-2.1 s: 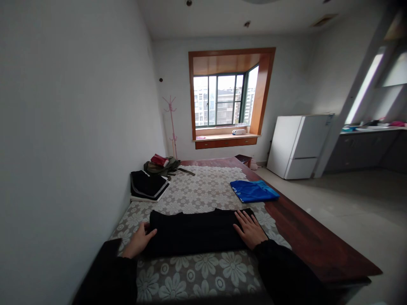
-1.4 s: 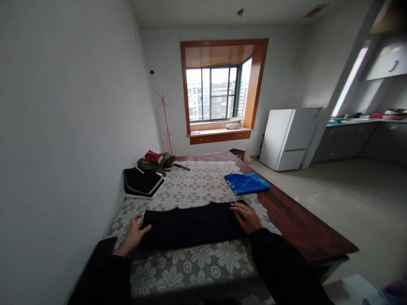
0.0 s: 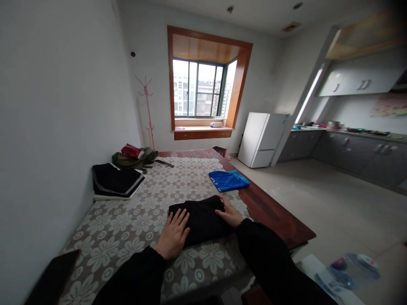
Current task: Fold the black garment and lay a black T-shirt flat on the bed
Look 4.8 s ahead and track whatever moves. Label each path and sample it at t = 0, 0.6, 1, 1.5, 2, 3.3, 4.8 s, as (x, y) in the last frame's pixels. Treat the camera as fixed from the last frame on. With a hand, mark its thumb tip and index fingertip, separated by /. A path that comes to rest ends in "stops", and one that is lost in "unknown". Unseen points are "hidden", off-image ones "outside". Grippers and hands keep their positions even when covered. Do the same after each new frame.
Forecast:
plain black garment: (202, 220) (196, 222) (194, 219) (216, 166) (225, 166) (227, 178) (229, 177)
left hand: (188, 229)/(191, 215) (172, 212)/(168, 207) (176, 215)/(167, 205) (178, 213)/(174, 210) (179, 213)/(177, 212) (176, 208)/(174, 209) (141, 208)/(152, 205)
right hand: (216, 210)/(216, 195) (214, 214)/(216, 206) (217, 207)/(218, 196) (217, 155)/(217, 147) (229, 153)/(229, 149) (234, 170)/(234, 165) (125, 184)/(123, 183)

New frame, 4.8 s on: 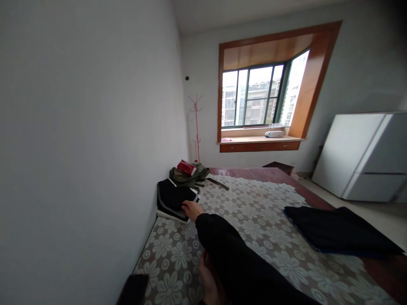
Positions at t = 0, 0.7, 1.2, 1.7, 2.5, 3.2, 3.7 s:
black T-shirt with red logo: (176, 197) (222, 256) (258, 278) outside (237, 208) (234, 218) (249, 223)
left hand: (204, 248)/(215, 246) (205, 254)/(213, 243) (211, 283)/(222, 258) (158, 301)/(175, 290) (196, 198)/(190, 192) (200, 200)/(201, 198) (193, 223)/(190, 222)
right hand: (184, 208)/(182, 205) (252, 297)/(248, 274) (359, 304)/(316, 265) unknown

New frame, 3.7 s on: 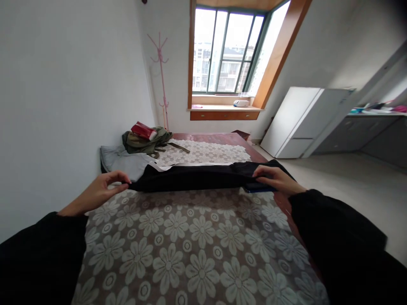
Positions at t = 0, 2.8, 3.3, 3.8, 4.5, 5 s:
black T-shirt with red logo: (194, 177) hidden (201, 264) (198, 251) (199, 261) (200, 267)

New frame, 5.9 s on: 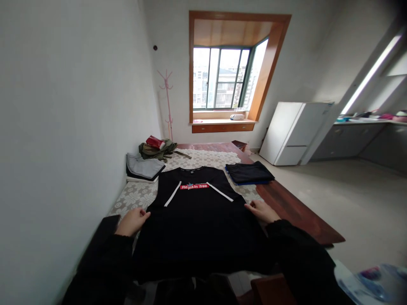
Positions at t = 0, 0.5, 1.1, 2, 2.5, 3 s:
black T-shirt with red logo: (197, 222) (198, 220) (199, 218) (195, 212) stops
left hand: (149, 213)/(146, 218) (144, 212)/(143, 218) (155, 200)/(152, 205) (168, 182)/(165, 178) (172, 181)/(166, 176) (176, 180)/(165, 174)
right hand: (246, 206)/(250, 211) (249, 206)/(252, 210) (236, 195)/(239, 197) (215, 179)/(215, 174) (214, 176)/(221, 172) (210, 178)/(215, 170)

